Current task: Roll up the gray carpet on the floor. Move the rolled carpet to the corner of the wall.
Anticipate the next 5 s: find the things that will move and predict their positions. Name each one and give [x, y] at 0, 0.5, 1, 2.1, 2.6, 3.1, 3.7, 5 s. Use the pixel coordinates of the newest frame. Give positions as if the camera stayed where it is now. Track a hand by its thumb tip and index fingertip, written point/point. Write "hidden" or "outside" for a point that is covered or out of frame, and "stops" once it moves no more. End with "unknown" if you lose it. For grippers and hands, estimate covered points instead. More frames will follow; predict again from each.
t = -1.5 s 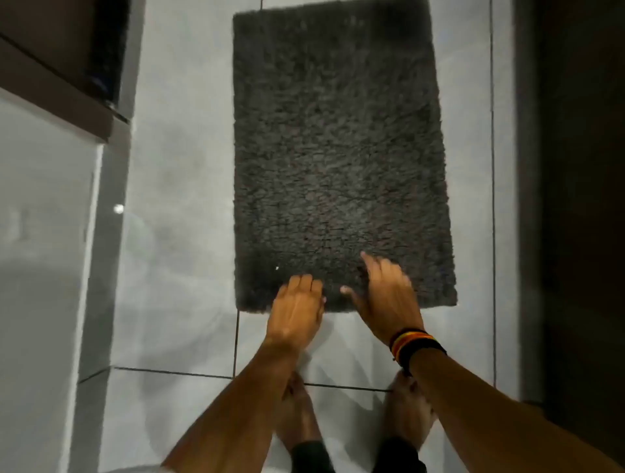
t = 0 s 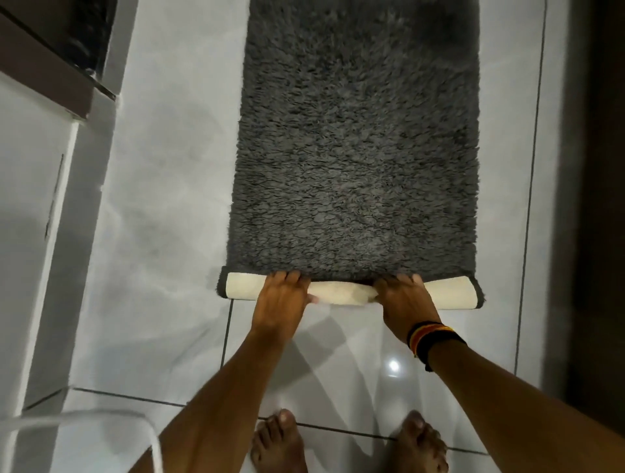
gray shaggy carpet with cream backing: [356, 156] [356, 141] [367, 104] [369, 33] outside outside outside outside
left hand: [315, 297]/[303, 277] [316, 249]/[296, 239] [344, 245]/[325, 210] [360, 141]/[348, 110] [363, 56]/[356, 14] [379, 2]/outside outside unknown
right hand: [391, 299]/[380, 288] [373, 294]/[380, 260] [373, 241]/[387, 202] [378, 111]/[393, 79] [382, 85]/[398, 44] [393, 51]/[409, 14] [472, 6]/[425, 47] unknown

